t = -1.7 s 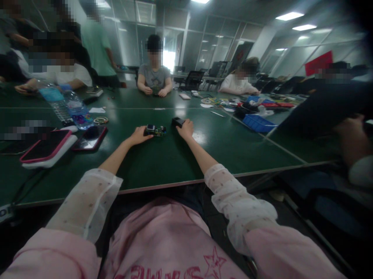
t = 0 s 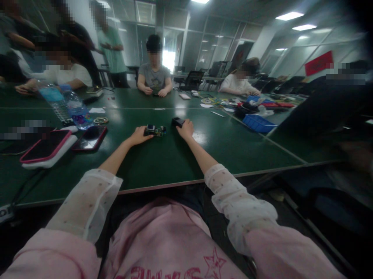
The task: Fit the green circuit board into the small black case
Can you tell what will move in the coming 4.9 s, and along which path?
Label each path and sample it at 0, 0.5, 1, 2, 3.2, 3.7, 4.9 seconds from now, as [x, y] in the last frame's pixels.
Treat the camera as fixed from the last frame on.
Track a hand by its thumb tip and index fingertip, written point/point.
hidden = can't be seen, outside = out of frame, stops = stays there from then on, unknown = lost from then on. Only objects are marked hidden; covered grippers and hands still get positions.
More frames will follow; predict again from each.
small black case: [178, 122] [172, 117] [158, 124] [155, 130] [155, 130] [155, 130] [157, 126]
right hand: [178, 127]/[184, 121] [172, 121]/[177, 115] [158, 128]/[160, 119] [157, 136]/[157, 125] [157, 136]/[158, 126] [157, 135]/[158, 127] [157, 131]/[160, 122]

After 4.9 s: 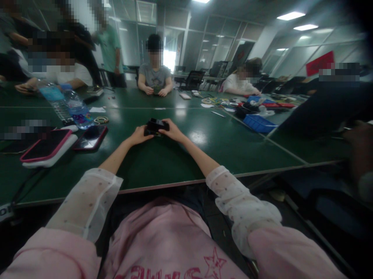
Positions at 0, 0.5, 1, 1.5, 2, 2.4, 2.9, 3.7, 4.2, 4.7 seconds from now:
small black case: [158, 126] [159, 124] [161, 121] [171, 121] [171, 123] [171, 123] [168, 121] [161, 122] stops
right hand: [158, 130]/[161, 122] [159, 130]/[162, 121] [161, 126]/[164, 117] [172, 126]/[176, 118] [172, 129]/[176, 121] [173, 129]/[176, 121] [169, 126]/[173, 118] [160, 127]/[163, 118] stops

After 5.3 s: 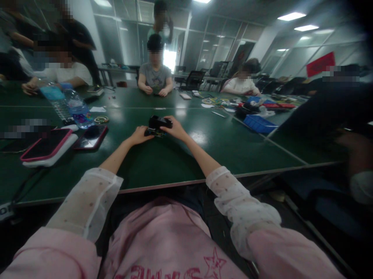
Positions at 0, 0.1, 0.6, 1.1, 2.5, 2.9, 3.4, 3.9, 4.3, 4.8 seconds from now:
small black case: [161, 122] [161, 122] [161, 122] [161, 122] [161, 123] [160, 123] [160, 123] [157, 126] [157, 130] [156, 129]
left hand: [153, 137]/[149, 132] [153, 136]/[149, 132] [153, 136]/[149, 131] [153, 136]/[150, 131] [153, 137]/[151, 131] [153, 136]/[151, 131] [153, 137]/[151, 130] [153, 137]/[152, 131] [154, 137]/[149, 123] [154, 137]/[151, 127]
right hand: [161, 128]/[163, 119] [161, 128]/[163, 119] [161, 128]/[164, 119] [161, 128]/[164, 119] [161, 129]/[164, 121] [160, 129]/[163, 120] [160, 129]/[163, 120] [158, 133]/[160, 122] [158, 137]/[158, 127] [158, 137]/[158, 126]

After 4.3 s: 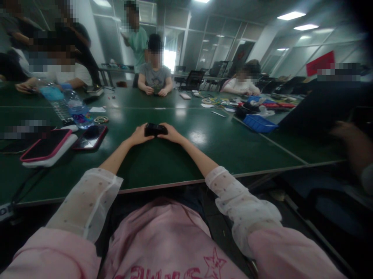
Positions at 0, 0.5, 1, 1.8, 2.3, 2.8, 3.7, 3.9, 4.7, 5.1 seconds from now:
small black case: [156, 129] [156, 129] [156, 130] [156, 129] [157, 128] [162, 120] [181, 122] [181, 122] [181, 121] [167, 116]
right hand: [158, 137]/[158, 126] [158, 137]/[157, 126] [158, 136]/[157, 126] [158, 136]/[157, 126] [158, 135]/[158, 124] [162, 125]/[164, 115] [180, 126]/[188, 120] [180, 125]/[188, 120] [180, 125]/[186, 120] [166, 119]/[171, 113]

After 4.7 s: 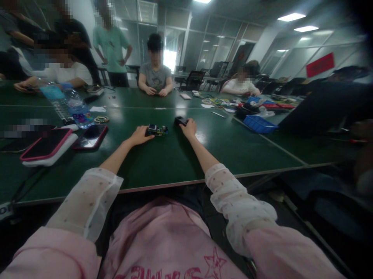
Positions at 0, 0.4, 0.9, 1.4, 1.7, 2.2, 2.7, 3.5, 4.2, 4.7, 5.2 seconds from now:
small black case: [181, 122] [167, 116] [158, 125] [157, 129] stops
left hand: [153, 136]/[150, 129] [153, 136]/[151, 126] [153, 137]/[146, 120] [153, 136]/[152, 126] stops
right hand: [181, 125]/[186, 121] [167, 119]/[171, 114] [159, 131]/[161, 122] [159, 135]/[159, 125] stops

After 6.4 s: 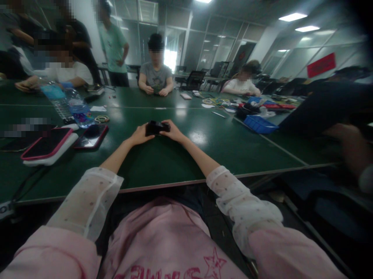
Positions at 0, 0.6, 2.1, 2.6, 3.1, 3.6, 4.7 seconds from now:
small black case: [158, 127] [162, 122] [179, 122] [179, 122] [179, 121] [179, 122] [160, 122]
right hand: [160, 133]/[162, 123] [162, 127]/[165, 118] [181, 127]/[185, 120] [181, 127]/[185, 120] [181, 126]/[185, 120] [181, 127]/[185, 120] [161, 128]/[164, 118]

